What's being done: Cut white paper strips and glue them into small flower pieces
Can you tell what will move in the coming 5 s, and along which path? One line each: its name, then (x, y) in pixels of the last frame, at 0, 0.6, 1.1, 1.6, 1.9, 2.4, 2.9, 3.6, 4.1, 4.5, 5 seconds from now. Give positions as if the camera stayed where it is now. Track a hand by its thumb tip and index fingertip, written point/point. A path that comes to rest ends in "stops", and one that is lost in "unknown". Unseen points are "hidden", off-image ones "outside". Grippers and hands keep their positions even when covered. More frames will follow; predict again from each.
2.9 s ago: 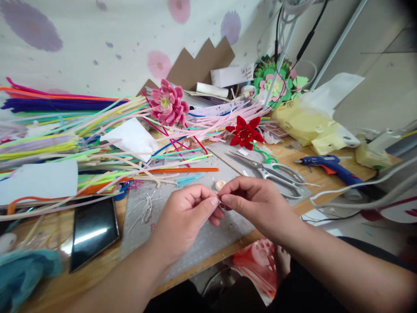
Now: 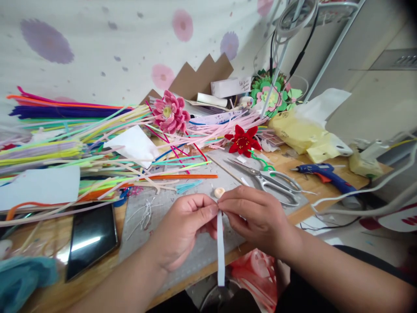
white paper strip: (221, 245) (221, 248) (220, 248) (219, 240) (217, 236) (214, 238) (219, 216) (221, 211) stops
left hand: (224, 206)/(219, 219) (223, 205)/(220, 222) (223, 207)/(220, 218) (218, 206)/(220, 220) (216, 207)/(218, 221) (222, 205)/(225, 216) (218, 215)/(220, 220) stops
right hand: (226, 209)/(217, 213) (225, 207)/(220, 214) (228, 214)/(218, 215) (228, 206)/(219, 209) (223, 208)/(220, 212) (227, 207)/(224, 210) (223, 210)/(223, 214) (226, 209)/(227, 214) (223, 216)/(232, 215) (226, 208)/(228, 213) (223, 215)/(232, 214)

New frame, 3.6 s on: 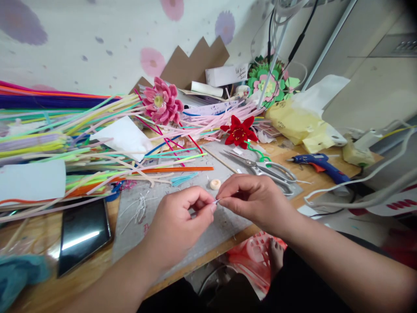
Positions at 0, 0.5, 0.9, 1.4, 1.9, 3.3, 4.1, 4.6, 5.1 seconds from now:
white paper strip: (215, 203) (217, 205) (216, 202) (217, 205) (215, 200) (207, 191) (196, 179) (192, 182) (196, 184)
blue hot glue gun: (319, 163) (319, 163) (319, 163) (319, 163) (319, 163) (327, 161) (307, 162) (257, 193) (259, 195)
left hand: (213, 207)/(215, 211) (216, 206)/(218, 214) (214, 203)/(214, 213) (214, 206)/(217, 215) (213, 204)/(211, 213) (204, 189)/(199, 207) (195, 182)/(193, 196) (191, 182)/(192, 193) (193, 187)/(196, 194)
right hand: (220, 200)/(221, 205) (216, 207)/(226, 206) (220, 199)/(222, 204) (216, 206)/(226, 205) (219, 202)/(221, 198) (334, 156)/(334, 153) (284, 179)/(287, 176) (242, 204)/(251, 209) (248, 205)/(255, 212)

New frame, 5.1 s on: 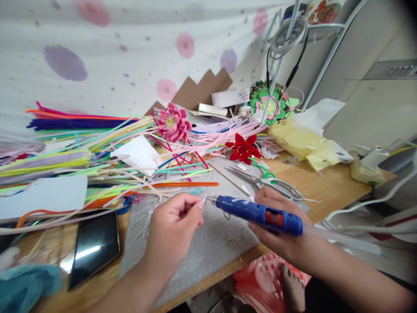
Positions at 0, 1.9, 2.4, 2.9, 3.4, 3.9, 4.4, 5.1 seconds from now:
white paper strip: (204, 200) (208, 200) (218, 211) (221, 217) (222, 218) (223, 219) (223, 218) (222, 222)
blue hot glue gun: (263, 214) (330, 175) (329, 181) stops
left hand: (201, 203)/(204, 210) (209, 201)/(205, 214) (216, 210)/(215, 220) (221, 217)/(218, 228) (222, 219)/(224, 226) (222, 222)/(224, 228) (219, 218)/(220, 228) (220, 222)/(221, 235)
right hand: (253, 223)/(260, 230) (320, 167)/(334, 177) (239, 206)/(229, 206) (225, 218)/(220, 220) (224, 218)/(225, 218) (223, 223)/(229, 219) (234, 214)/(229, 212) (222, 219)/(228, 219)

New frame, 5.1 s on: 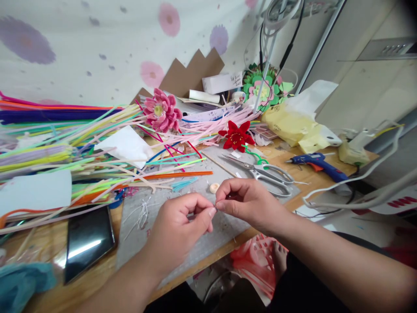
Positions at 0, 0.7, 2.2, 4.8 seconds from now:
white paper strip: (214, 209) (207, 201) (181, 183) (196, 198)
large silver scissors: (258, 171) (258, 171) (240, 230) hidden
left hand: (213, 209)/(214, 220) (207, 199)/(207, 209) (184, 182)/(182, 192) (200, 196)/(199, 203)
right hand: (214, 205)/(220, 206) (267, 147)/(274, 161) (245, 258)/(231, 239) unknown

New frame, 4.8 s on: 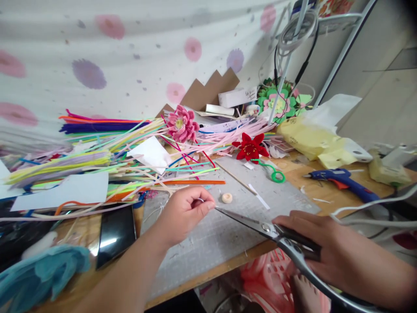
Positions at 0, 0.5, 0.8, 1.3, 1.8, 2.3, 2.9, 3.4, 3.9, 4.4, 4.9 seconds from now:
white paper strip: (210, 204) (206, 197) (208, 195) (208, 197) (210, 196) (184, 183) (151, 210) (171, 222) (181, 190) (173, 194) (174, 194)
large silver scissors: hidden (280, 230) (287, 193) (279, 186) (283, 189) stops
left hand: (214, 203)/(212, 210) (209, 194)/(205, 198) (209, 194)/(206, 195) (208, 194)/(206, 198) (211, 194)/(206, 200) (186, 181)/(184, 190) (157, 214)/(150, 223) (170, 234)/(168, 237) (185, 191)/(182, 196) (177, 197)/(176, 201) (179, 197)/(175, 202)

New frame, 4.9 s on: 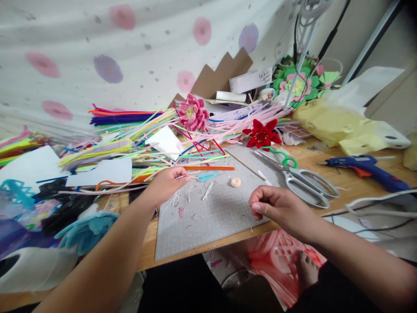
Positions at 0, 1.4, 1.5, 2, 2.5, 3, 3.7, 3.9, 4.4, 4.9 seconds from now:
white paper strip: (186, 176) (181, 175) (179, 175) (72, 175) (143, 184) (175, 162) (222, 198) (224, 202) (224, 210) (217, 205)
left hand: (191, 178)/(187, 183) (182, 176)/(185, 174) (185, 175)/(187, 173) (107, 175)/(107, 171) (152, 185)/(156, 187) (186, 164)/(188, 163) (241, 203)/(237, 211) (246, 215)/(243, 211) (245, 220)/(244, 221) (234, 206)/(237, 208)
right hand: (247, 206)/(254, 210) (233, 204)/(234, 211) (206, 206)/(202, 208) (186, 179)/(179, 183) (207, 146)/(206, 150) (209, 133)/(207, 141) (241, 205)/(242, 205) (240, 212)/(247, 209) (240, 220)/(247, 216) (240, 211)/(239, 213)

